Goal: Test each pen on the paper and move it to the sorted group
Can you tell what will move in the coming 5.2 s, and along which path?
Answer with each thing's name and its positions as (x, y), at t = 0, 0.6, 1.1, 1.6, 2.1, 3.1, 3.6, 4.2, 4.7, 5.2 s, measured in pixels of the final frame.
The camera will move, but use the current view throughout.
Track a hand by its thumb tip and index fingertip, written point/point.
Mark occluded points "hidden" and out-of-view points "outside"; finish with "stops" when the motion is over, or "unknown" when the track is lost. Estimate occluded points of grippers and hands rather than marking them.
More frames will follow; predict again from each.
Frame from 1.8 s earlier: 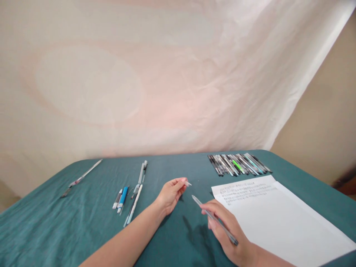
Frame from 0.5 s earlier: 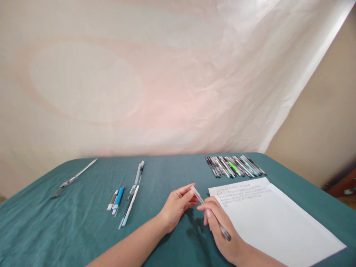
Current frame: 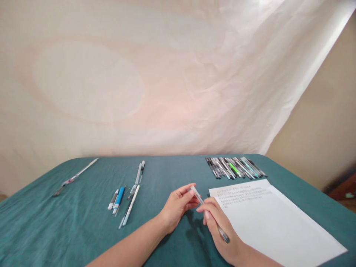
clear pen with black end: (211, 215) (198, 201) (227, 165) (242, 166) (255, 166) stops
clear pen cap: (195, 191) (180, 184) (216, 155) (234, 158) (250, 160) hidden hidden hidden hidden hidden
frosted clear pen barrel: (138, 174) (138, 174) (138, 174) (138, 174) (138, 174) hidden hidden (166, 199) (164, 199) (164, 197)
black ink refill: hidden hidden hidden hidden hidden hidden hidden (178, 193) (178, 193) (191, 197)
clear pen cap: (144, 163) (144, 163) (144, 163) (144, 163) (144, 163) hidden hidden (179, 179) stops
left hand: (194, 191)/(197, 186) (179, 180)/(179, 179) (180, 181)/(180, 181) (181, 182)/(182, 182) (181, 183)/(183, 183) (147, 165)/(145, 162) (159, 171)/(160, 168) (181, 183)/(183, 177) (178, 182)/(177, 175) (173, 184)/(174, 175)
right hand: (208, 215)/(199, 214) (207, 210)/(202, 203) (240, 175)/(240, 174) unknown

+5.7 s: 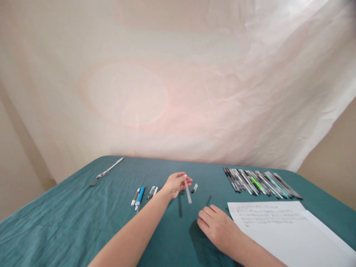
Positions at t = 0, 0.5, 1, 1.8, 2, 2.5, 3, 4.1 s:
frosted clear pen barrel: (187, 191) (183, 183) (184, 184) (198, 186) (196, 185) (187, 175) (188, 176) (192, 179)
black ink refill: (207, 205) (196, 210) (197, 209) (202, 189) hidden hidden hidden hidden
small black pen end plug: (193, 191) (193, 191) (193, 191) (192, 191) (192, 191) (192, 191) (192, 194) (205, 181)
left hand: (187, 176)/(185, 174) (178, 173)/(174, 172) (180, 173)/(176, 172) (192, 177)/(196, 177) (191, 176)/(195, 178) (184, 174)/(186, 175) (184, 174)/(186, 175) (187, 175)/(189, 176)
right hand: (203, 222)/(203, 227) (212, 244)/(206, 245) (212, 239)/(205, 240) (217, 205)/(210, 201) (212, 201)/(206, 199) (195, 189)/(193, 191) (196, 196)/(190, 197) (207, 186)/(205, 184)

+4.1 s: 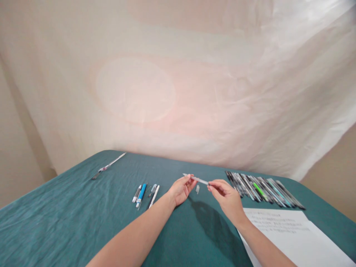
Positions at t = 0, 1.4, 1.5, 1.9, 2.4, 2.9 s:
right hand: (211, 188)/(209, 186) (213, 187)/(211, 190) (213, 187)/(211, 193) (213, 187)/(213, 189) (214, 185)/(212, 195) (215, 185)/(212, 195)

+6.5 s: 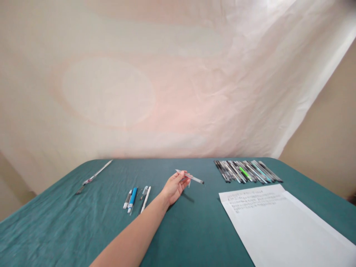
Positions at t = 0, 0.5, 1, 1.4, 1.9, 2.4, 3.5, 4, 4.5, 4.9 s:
frosted clear pen barrel: (190, 176) (208, 185) (246, 195) (260, 204) (263, 203) (263, 206) (263, 205) (264, 205) stops
small black pen end plug: (202, 182) (223, 194) (264, 197) (280, 208) (281, 204) (284, 212) (281, 201) (280, 201) (283, 200) (285, 202)
left hand: (184, 173)/(186, 173) (199, 179)/(202, 181) (231, 225)/(238, 217) (232, 238)/(240, 219) (233, 239)/(236, 221) unknown

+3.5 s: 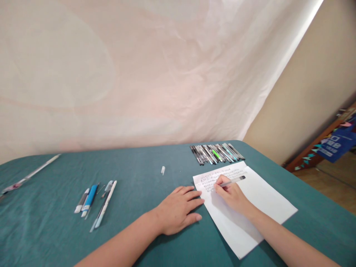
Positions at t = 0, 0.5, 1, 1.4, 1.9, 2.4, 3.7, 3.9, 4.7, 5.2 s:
frosted clear pen barrel: (229, 183) (229, 183) (231, 182) (231, 181) (234, 184) (212, 183) (183, 189) stops
small black pen end plug: (243, 177) (242, 177) (244, 176) (245, 177) (248, 190) (229, 192) (198, 204) (198, 203) (197, 207) (197, 207)
clear pen cap: (163, 171) (163, 171) (163, 171) (163, 171) hidden hidden (167, 170) (168, 172) (173, 173) (173, 173)
left hand: (201, 218)/(207, 203) (201, 219)/(206, 202) (201, 219)/(207, 203) (191, 199)/(195, 190) (164, 174)/(165, 174) (164, 170)/(168, 167) (164, 166)/(165, 167) (167, 168)/(167, 169) (170, 171)/(173, 169) (170, 171)/(173, 169)
right hand: (217, 186)/(218, 190) (217, 186)/(219, 190) (218, 184)/(219, 189) (216, 184)/(218, 188) (220, 179)/(217, 180) (204, 179)/(201, 179) (184, 193)/(177, 187) (185, 193)/(177, 186) (184, 192)/(174, 181) (184, 191)/(173, 181)

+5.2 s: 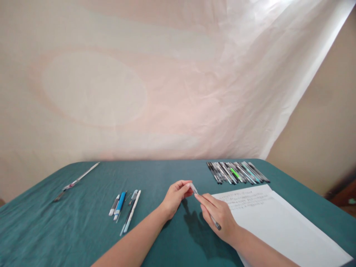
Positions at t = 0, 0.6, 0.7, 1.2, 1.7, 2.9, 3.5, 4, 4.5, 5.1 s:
frosted clear pen barrel: (205, 206) (196, 196) (198, 193) (206, 175) stops
small black pen end plug: (218, 226) (215, 211) (215, 209) hidden hidden hidden hidden hidden hidden hidden
clear pen cap: (193, 188) (185, 183) (182, 181) (195, 165) (206, 165) hidden hidden hidden hidden hidden
white pen barrel: (132, 211) (132, 211) (132, 211) (132, 211) (132, 211) (132, 211) (137, 212) (171, 209) (177, 202) (186, 199)
thin ink refill: (126, 219) (126, 219) (126, 219) (126, 219) (126, 219) (126, 219) (133, 221) (168, 217) hidden hidden
gray translucent pen cap: (135, 194) (135, 194) (135, 194) (135, 194) (135, 194) hidden hidden hidden hidden (175, 185)
left hand: (191, 185)/(193, 184) (183, 180)/(182, 179) (180, 178)/(179, 177) (180, 179)/(178, 177) (182, 182)/(180, 178) (136, 198)/(135, 195) (145, 207)/(146, 197) (172, 201)/(170, 196) (175, 195)/(174, 192) (175, 192)/(174, 190)
right hand: (204, 208)/(194, 195) (202, 208)/(195, 199) (205, 202)/(199, 196) (214, 181)/(216, 185) (213, 177)/(217, 179) (183, 206)/(185, 208) (183, 206)/(185, 208) (182, 206)/(181, 207) (178, 217)/(175, 217) (188, 206)/(184, 207)

